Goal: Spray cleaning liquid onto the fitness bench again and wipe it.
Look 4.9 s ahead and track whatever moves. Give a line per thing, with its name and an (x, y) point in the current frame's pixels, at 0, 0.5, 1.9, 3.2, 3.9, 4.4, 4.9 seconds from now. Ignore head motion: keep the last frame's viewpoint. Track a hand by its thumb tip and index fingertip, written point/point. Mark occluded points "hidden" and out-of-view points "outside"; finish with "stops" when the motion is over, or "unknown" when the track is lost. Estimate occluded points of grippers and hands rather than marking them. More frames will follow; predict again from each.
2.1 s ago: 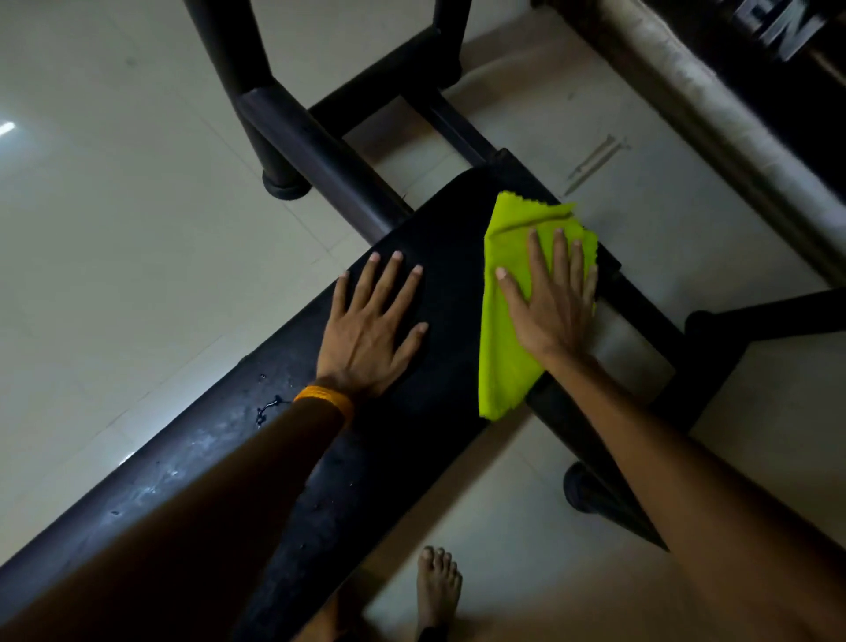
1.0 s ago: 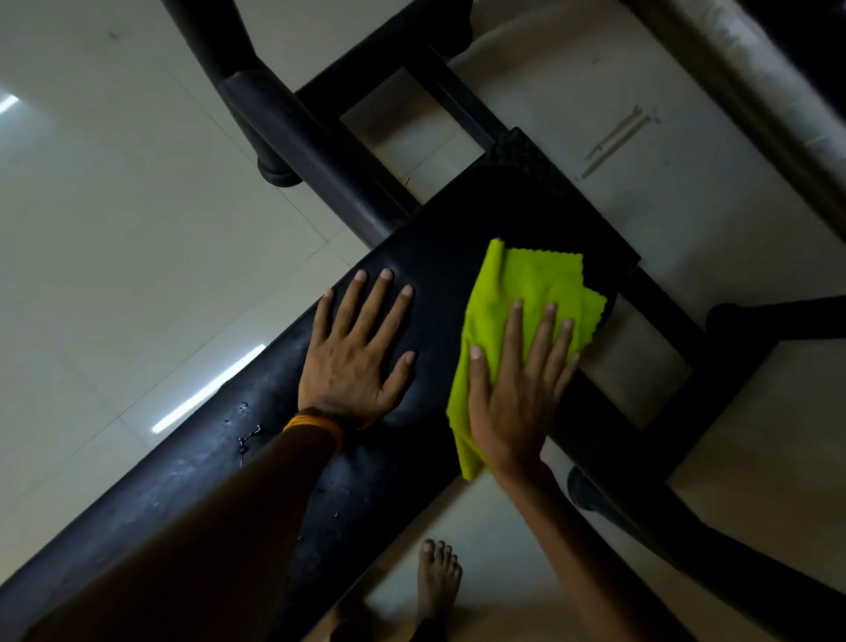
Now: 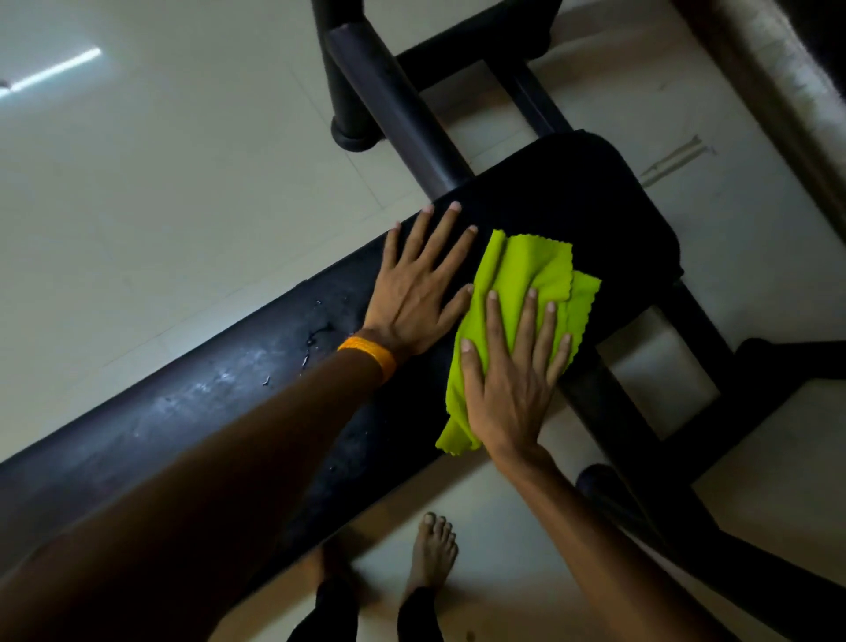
neon green cloth: (516, 324) (449, 334) (431, 353) (391, 374) (355, 373) (282, 408) (214, 478)
left hand: (467, 284)/(463, 230) (337, 346)/(300, 292) (337, 344)/(300, 288) (305, 397)/(259, 345) (134, 499)/(93, 454) (106, 546)/(44, 504) (108, 545)/(48, 502)
right hand: (471, 340)/(502, 298) (395, 345)/(421, 290) (386, 364)/(403, 309) (357, 403)/(359, 342) (293, 375)/(319, 314) (214, 415)/(230, 349) (179, 530)/(154, 464)

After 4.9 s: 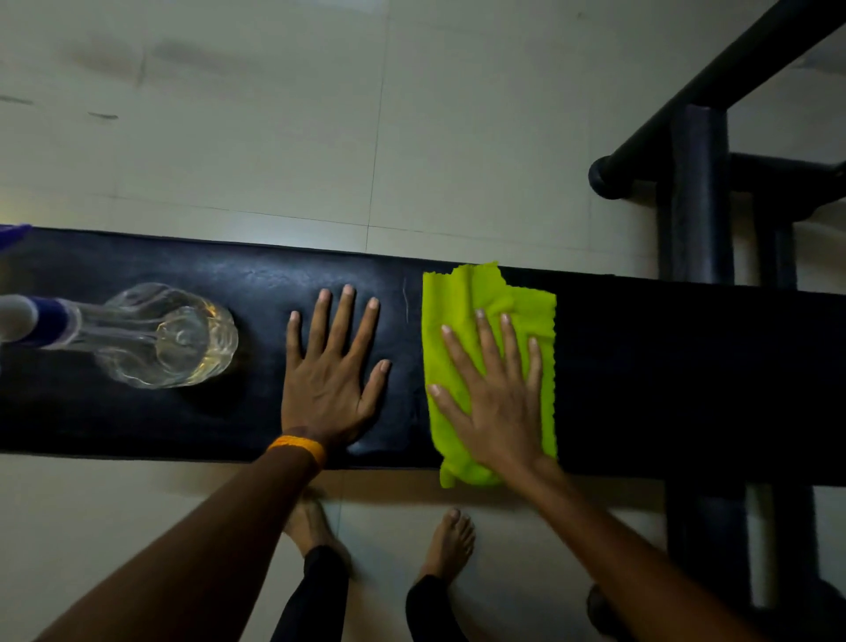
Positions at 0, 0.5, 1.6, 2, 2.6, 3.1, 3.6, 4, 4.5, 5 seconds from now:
neon green cloth: (489, 368) (516, 362) (527, 371) (558, 346) (589, 348) (572, 366) (491, 392) (447, 351) (368, 365) (316, 365)
left hand: (382, 359)/(367, 301) (382, 358)/(367, 300) (369, 373)/(351, 316) (429, 372)/(406, 311) (428, 373)/(407, 309) (433, 372)/(409, 309) (420, 388)/(398, 327) (262, 469)/(254, 410) (169, 415)/(141, 370) (177, 409)/(142, 360)
right hand: (437, 385)/(451, 328) (477, 360)/(487, 307) (506, 349)/(526, 305) (554, 317)/(582, 283) (559, 339)/(595, 306) (538, 383)/(568, 342) (455, 414)/(477, 364) (416, 325)/(449, 286) (337, 379)/(349, 323) (285, 378)/(284, 318)

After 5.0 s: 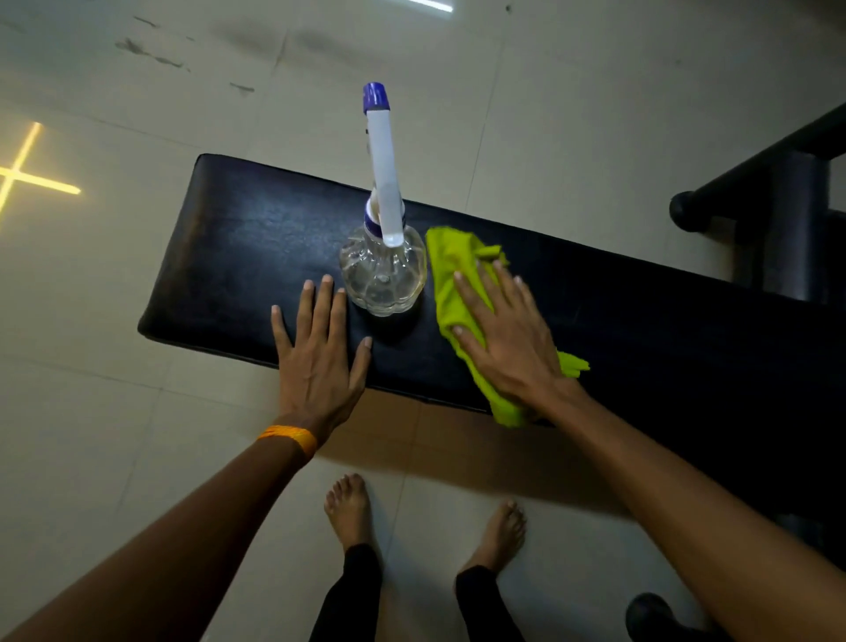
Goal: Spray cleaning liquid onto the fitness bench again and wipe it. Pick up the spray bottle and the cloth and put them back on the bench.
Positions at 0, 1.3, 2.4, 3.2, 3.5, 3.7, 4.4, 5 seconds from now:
neon green cloth: (486, 318) (491, 292) (551, 299) (534, 328) (511, 374) (607, 362) hidden hidden
clear spray bottle with white and purple nozzle: (383, 244) (383, 244) (383, 244) (391, 240) (474, 270) (533, 291) hidden hidden
left hand: (363, 336)/(334, 290) (365, 337)/(333, 289) (367, 332)/(334, 285) (419, 211)/(363, 150) unknown
right hand: (457, 325)/(462, 273) (462, 315)/(454, 281) (512, 279)/(534, 260) (499, 327)/(519, 277) (521, 394)/(502, 352) (603, 368)/(602, 354) unknown

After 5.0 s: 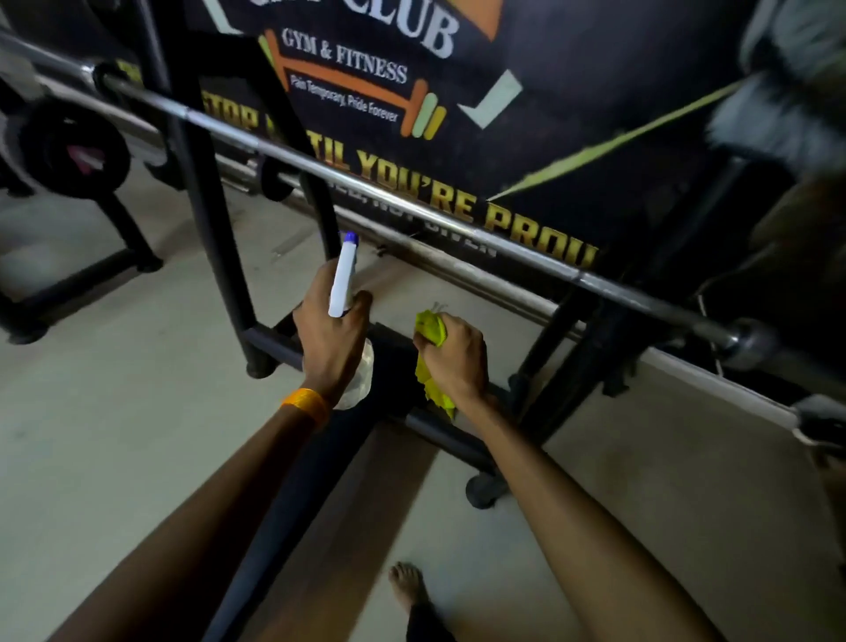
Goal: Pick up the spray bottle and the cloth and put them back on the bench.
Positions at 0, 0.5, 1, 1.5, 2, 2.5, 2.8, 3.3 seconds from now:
neon green cloth: (431, 357) (576, 527) outside outside hidden hidden outside outside
clear spray bottle with white and purple nozzle: (346, 331) (453, 478) outside outside hidden hidden outside outside
left hand: (361, 295)/(356, 266) (492, 437)/(487, 405) outside outside unknown
right hand: (416, 334)/(428, 343) (573, 482)/(584, 507) outside outside unknown

